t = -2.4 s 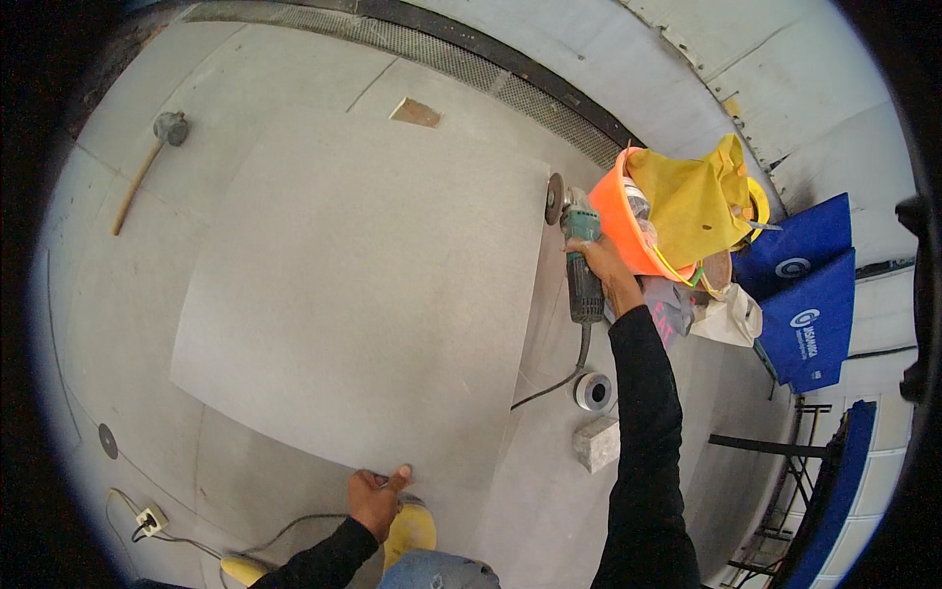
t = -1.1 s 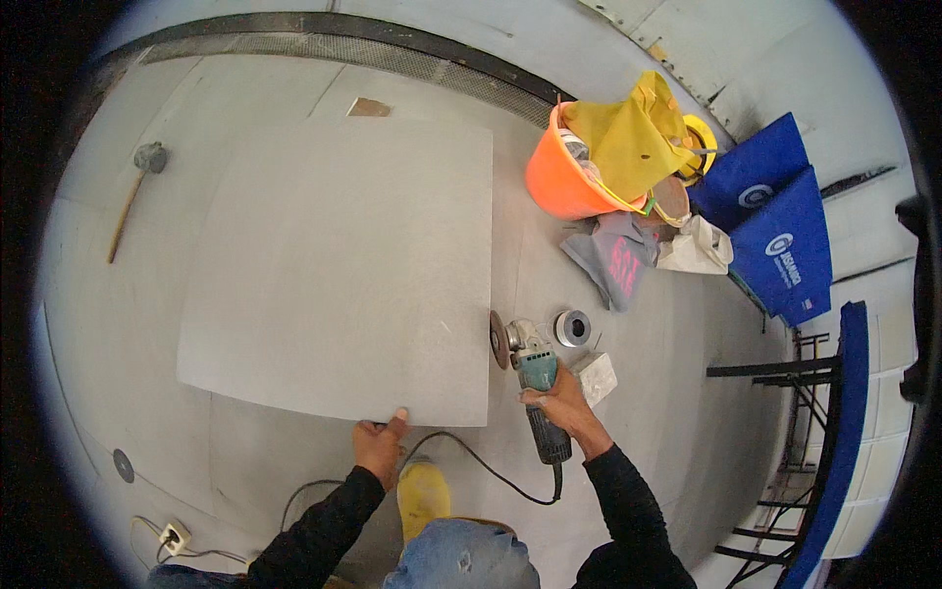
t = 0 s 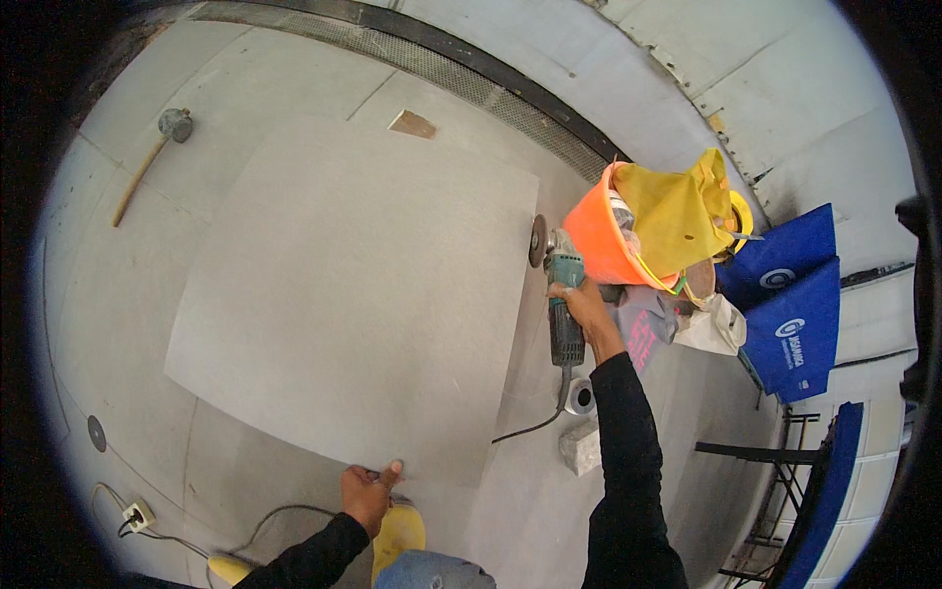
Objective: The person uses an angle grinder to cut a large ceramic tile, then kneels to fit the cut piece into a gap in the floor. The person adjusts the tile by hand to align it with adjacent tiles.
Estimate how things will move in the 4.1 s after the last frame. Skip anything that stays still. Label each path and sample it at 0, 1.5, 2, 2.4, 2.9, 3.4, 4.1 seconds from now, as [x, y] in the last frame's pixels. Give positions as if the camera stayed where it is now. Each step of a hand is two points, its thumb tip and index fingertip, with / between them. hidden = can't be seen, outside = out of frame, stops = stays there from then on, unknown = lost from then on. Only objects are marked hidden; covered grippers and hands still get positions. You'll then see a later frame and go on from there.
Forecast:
teal corded angle grinder: [564, 283] [510, 500] [505, 526] [513, 515] [502, 532] [503, 533] [526, 487]
left hand: [398, 464]/[387, 484] [385, 448]/[369, 447] [387, 445]/[376, 449] [394, 451]/[384, 459] [399, 449]/[388, 452] [402, 448]/[388, 452] [402, 453]/[388, 460]
right hand: [551, 292]/[554, 282] [494, 520]/[519, 492] [485, 546]/[514, 516] [490, 533]/[520, 502] [479, 548]/[507, 522] [481, 549]/[508, 526] [505, 502]/[525, 473]

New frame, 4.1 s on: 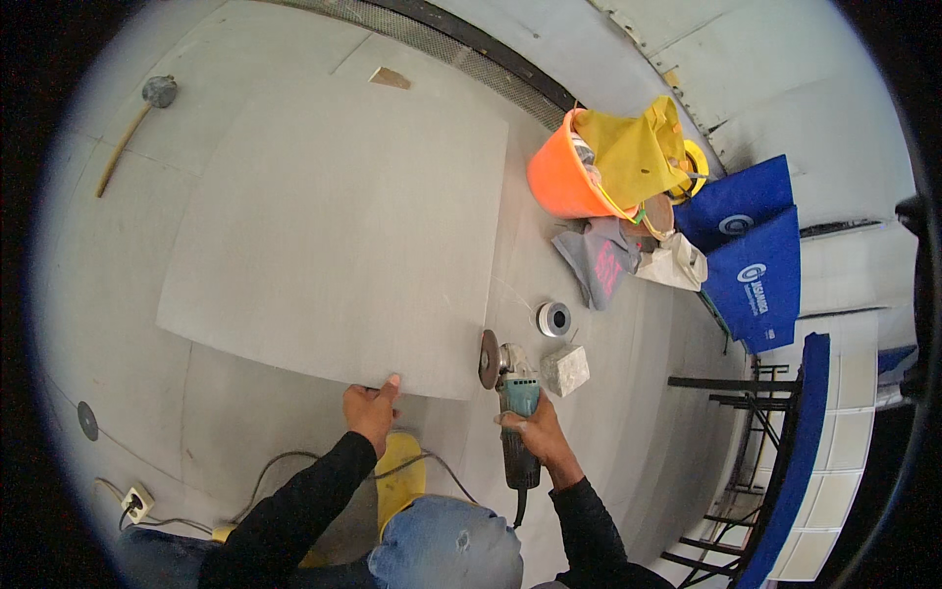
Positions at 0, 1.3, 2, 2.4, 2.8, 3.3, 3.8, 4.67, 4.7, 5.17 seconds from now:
large grey ceramic tile: [346, 233] [345, 223] [370, 226] [370, 226] [370, 226] [370, 226] [341, 227] [340, 232] [342, 232] [226, 296]
teal corded angle grinder: [518, 402] [530, 176] [560, 275] [550, 309] [512, 288] [514, 292] [515, 296] [524, 292] stops
left hand: [396, 379]/[383, 390] [388, 387]/[380, 408] [492, 386]/[475, 372] [536, 386]/[516, 361] [491, 397]/[502, 362] [213, 334]/[216, 314] [167, 274]/[162, 254] [185, 211]/[179, 233] [184, 211]/[180, 233] [58, 351]/[83, 393]
right hand: [500, 417]/[514, 391] [519, 178]/[525, 179] [548, 271]/[573, 274] [533, 315]/[545, 312] [502, 301]/[515, 287] [509, 303]/[521, 304] [505, 309]/[516, 312] [462, 306]/[476, 305] [463, 306]/[479, 306] [581, 406]/[556, 369]

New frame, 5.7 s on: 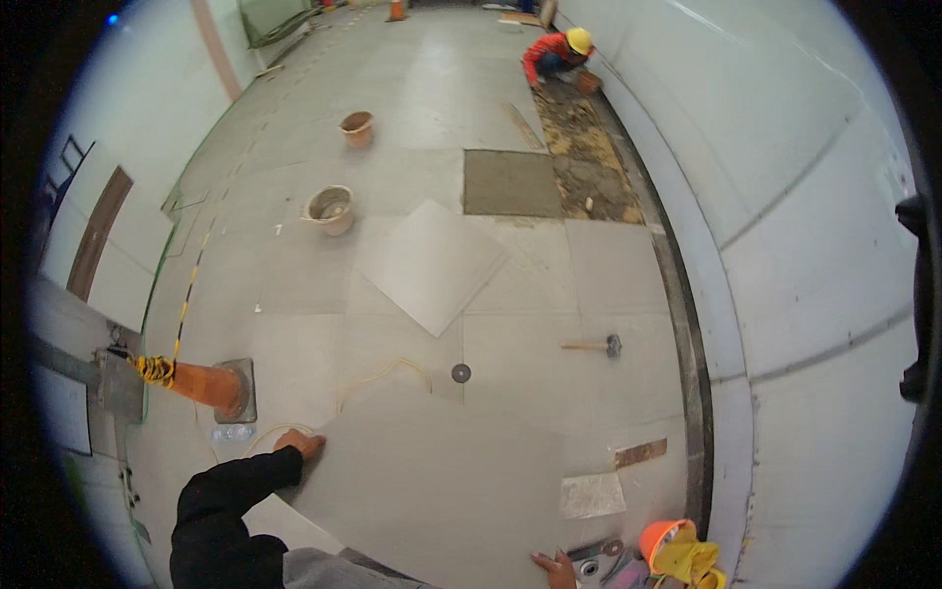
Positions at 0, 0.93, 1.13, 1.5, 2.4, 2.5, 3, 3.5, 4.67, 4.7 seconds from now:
large grey ceramic tile: [434, 486] [368, 240] [349, 188] [330, 167] [349, 158] [355, 147] [370, 110] [457, 113] [503, 183] [503, 183]
left hand: [324, 439]/[300, 446] [259, 298]/[248, 309] [239, 253]/[244, 267] [232, 211]/[233, 226] [294, 170]/[281, 181] [294, 169]/[287, 178] [323, 116]/[314, 117] [435, 95]/[427, 94] [486, 152]/[482, 151] [486, 152]/[481, 151]
right hand: [540, 555]/[542, 542] [437, 252]/[446, 258] [395, 175]/[403, 184] [350, 167]/[357, 175] [403, 131]/[418, 143] [403, 120]/[416, 133] [396, 126]/[396, 139] [449, 153]/[439, 168] [488, 219]/[481, 231] [488, 220]/[482, 232]

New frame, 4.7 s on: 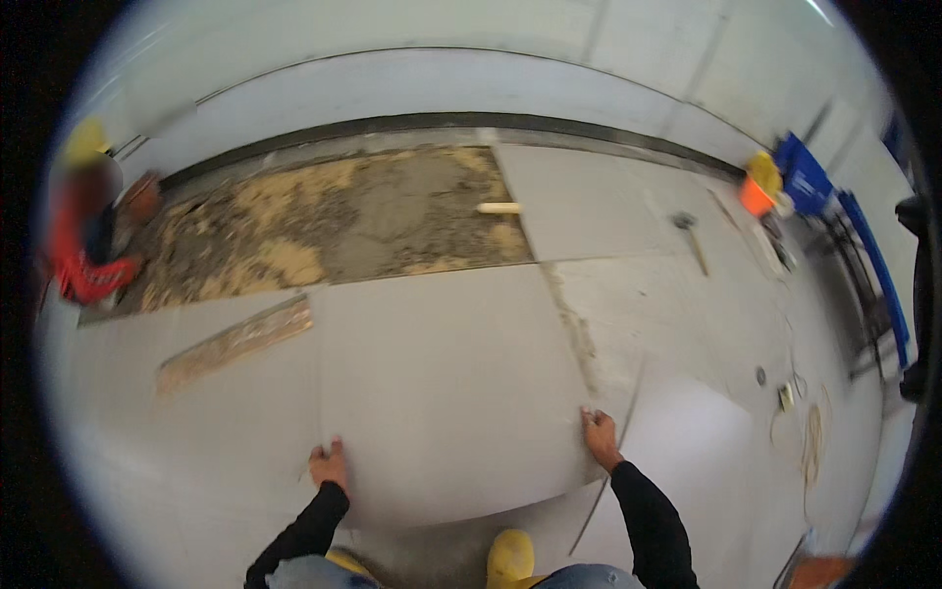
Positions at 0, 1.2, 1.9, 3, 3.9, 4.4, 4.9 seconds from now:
large grey ceramic tile: [449, 390] [450, 389] [471, 390] [477, 388] [478, 395] [461, 394] [469, 397]
left hand: [339, 438]/[320, 448] [345, 491]/[337, 492] [338, 512]/[336, 506] [341, 524]/[334, 516] [326, 518]/[327, 514] [325, 495]/[323, 501] [349, 487]/[344, 492]
right hand: [584, 409]/[590, 420] [584, 401]/[589, 409] [591, 454]/[600, 458] [585, 469]/[590, 474] [583, 468]/[586, 476] [569, 469]/[563, 485] [566, 475]/[565, 489]

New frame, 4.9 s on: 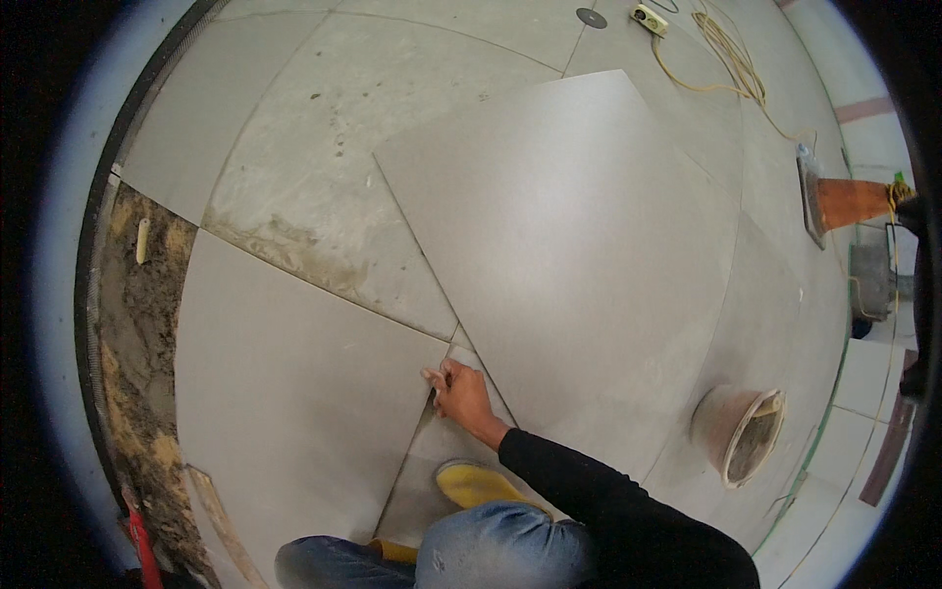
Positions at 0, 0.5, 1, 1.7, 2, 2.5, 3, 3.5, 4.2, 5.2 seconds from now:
large grey ceramic tile: [302, 386] [299, 387] [286, 371] [297, 376] [299, 378] [293, 375] [286, 398] [295, 388] stops
left hand: [350, 518]/[353, 523] [349, 516]/[350, 522] [363, 519]/[363, 525] [393, 525]/[393, 530] [380, 529]/[371, 534] [379, 535]/[369, 536] [381, 531]/[373, 530] [391, 530]/[382, 536] outside unknown
right hand: [434, 371]/[449, 382] [436, 355]/[455, 354] [440, 350]/[459, 344] [443, 336]/[465, 317] [447, 321]/[467, 299] [441, 340]/[426, 305] [408, 458]/[381, 449] [393, 423]/[364, 399] [611, 563]/[627, 549] outside

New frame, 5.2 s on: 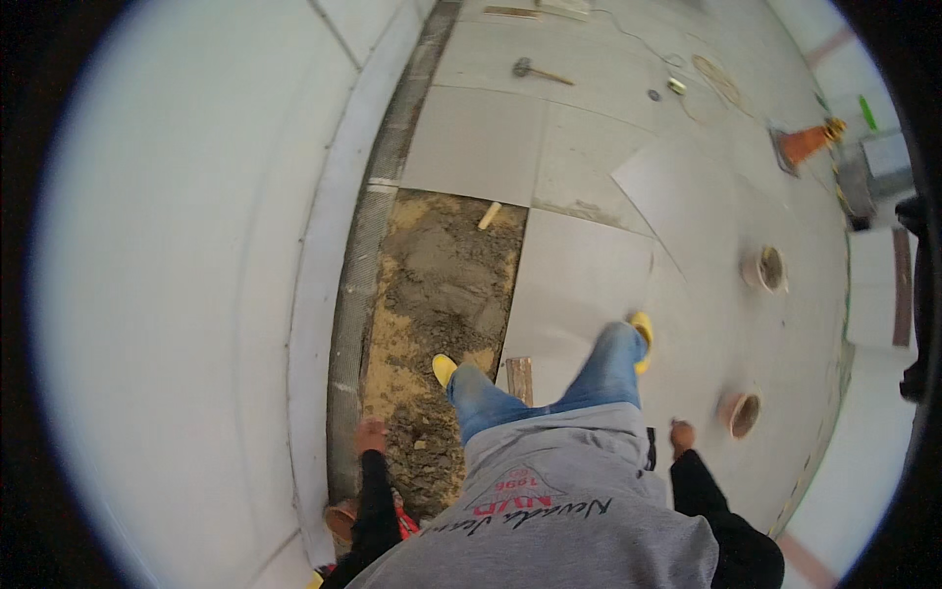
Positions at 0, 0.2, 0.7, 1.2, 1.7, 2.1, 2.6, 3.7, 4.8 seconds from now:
wooden-handled trowel: [487, 221] [487, 221] [487, 221] [487, 221] [487, 221] [474, 270] [461, 299] [437, 389] [482, 361]
left hand: [373, 422]/[376, 422] [320, 398]/[324, 398] [340, 346]/[339, 344] [345, 315]/[344, 309] [348, 332]/[347, 329] [354, 330]/[348, 328] [353, 330]/[347, 327] [465, 233]/[459, 229] [525, 211]/[523, 211]
right hand: [672, 422]/[674, 424] [607, 475]/[611, 477] [510, 472]/[504, 475] [484, 386]/[488, 395] [482, 227]/[482, 216] [466, 275]/[470, 272] [444, 318]/[458, 312] [411, 383]/[405, 393] [490, 315]/[490, 318]

